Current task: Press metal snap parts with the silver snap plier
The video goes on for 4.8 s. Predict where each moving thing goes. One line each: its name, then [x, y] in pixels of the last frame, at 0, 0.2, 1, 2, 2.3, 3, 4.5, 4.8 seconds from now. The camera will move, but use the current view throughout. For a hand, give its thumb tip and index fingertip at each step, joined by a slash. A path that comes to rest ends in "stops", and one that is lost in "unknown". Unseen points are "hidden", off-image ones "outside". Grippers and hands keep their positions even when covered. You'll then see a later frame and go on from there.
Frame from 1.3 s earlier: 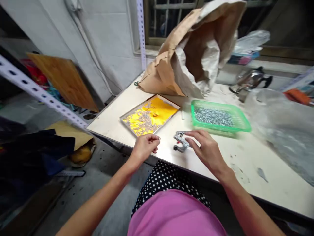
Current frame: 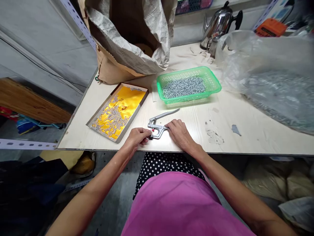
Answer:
silver snap plier: [160, 127] [161, 127] [161, 130] [157, 135] [159, 136] [162, 135] [164, 137] [165, 136]
left hand: [153, 131]/[150, 135] [156, 131]/[152, 134] [155, 136]/[153, 138] [160, 151]/[163, 148] [152, 142]/[153, 143] [156, 140]/[152, 144] [158, 146]/[154, 146] [159, 145]/[155, 146]
right hand: [169, 128]/[166, 128] [169, 128]/[166, 128] [169, 130]/[166, 130] [164, 118]/[163, 119] [168, 125]/[164, 120] [169, 135]/[165, 132] [172, 136]/[167, 136] [173, 136]/[168, 137]

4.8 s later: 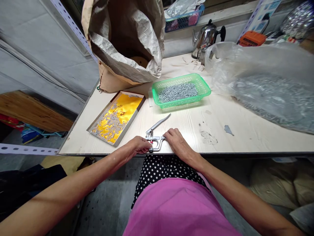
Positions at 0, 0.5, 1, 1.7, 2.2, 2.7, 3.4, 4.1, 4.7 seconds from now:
silver snap plier: [158, 138] [160, 138] [158, 140] [160, 142] [161, 141] [163, 139] [148, 136] [152, 136] [148, 138]
left hand: [154, 147]/[150, 148] [155, 148]/[150, 148] [154, 148]/[150, 149] [154, 150]/[150, 152] [166, 147]/[162, 137] [168, 141]/[163, 137] [171, 146]/[169, 135] [169, 143]/[173, 141] [170, 142]/[174, 138]
right hand: [167, 139]/[163, 139] [168, 140]/[166, 142] [168, 145]/[163, 122] [168, 143]/[166, 130] unknown

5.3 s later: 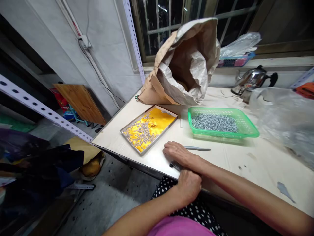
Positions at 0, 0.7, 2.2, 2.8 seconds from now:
left hand: [198, 178]/[200, 179] [146, 128]/[148, 130] [179, 157]/[174, 161] [177, 161]/[173, 164]
right hand: [167, 153]/[167, 156] [199, 134]/[194, 128] [192, 161]/[193, 163] [192, 161]/[193, 163]

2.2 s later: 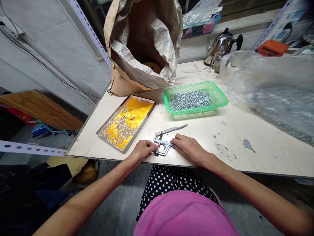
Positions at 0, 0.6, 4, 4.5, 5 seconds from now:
silver snap plier: [166, 142] [166, 143] [164, 154] [166, 149] [166, 147]
left hand: [159, 146]/[157, 150] [159, 149]/[156, 153] [162, 163]/[156, 169] [160, 158]/[157, 162] [165, 157]/[157, 161]

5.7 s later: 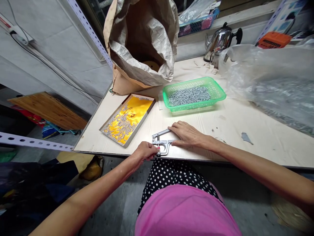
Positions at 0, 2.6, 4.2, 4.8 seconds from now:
right hand: [171, 144]/[169, 130] [118, 155]/[111, 142] [175, 147]/[171, 145] [177, 143]/[170, 143]

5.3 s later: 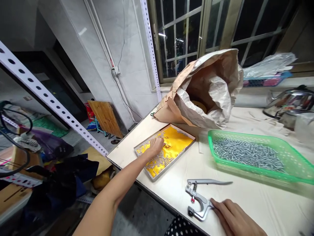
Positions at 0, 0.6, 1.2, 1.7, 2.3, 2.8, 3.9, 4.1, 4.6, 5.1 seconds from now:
left hand: [164, 143]/[163, 143] [160, 138]/[161, 141] [196, 191]/[194, 193] [197, 197]/[192, 201] [196, 198]/[190, 203] [196, 201]/[190, 205] [195, 203]/[191, 206] [195, 204]/[190, 207] [194, 203]/[189, 206] [195, 200]/[189, 200]

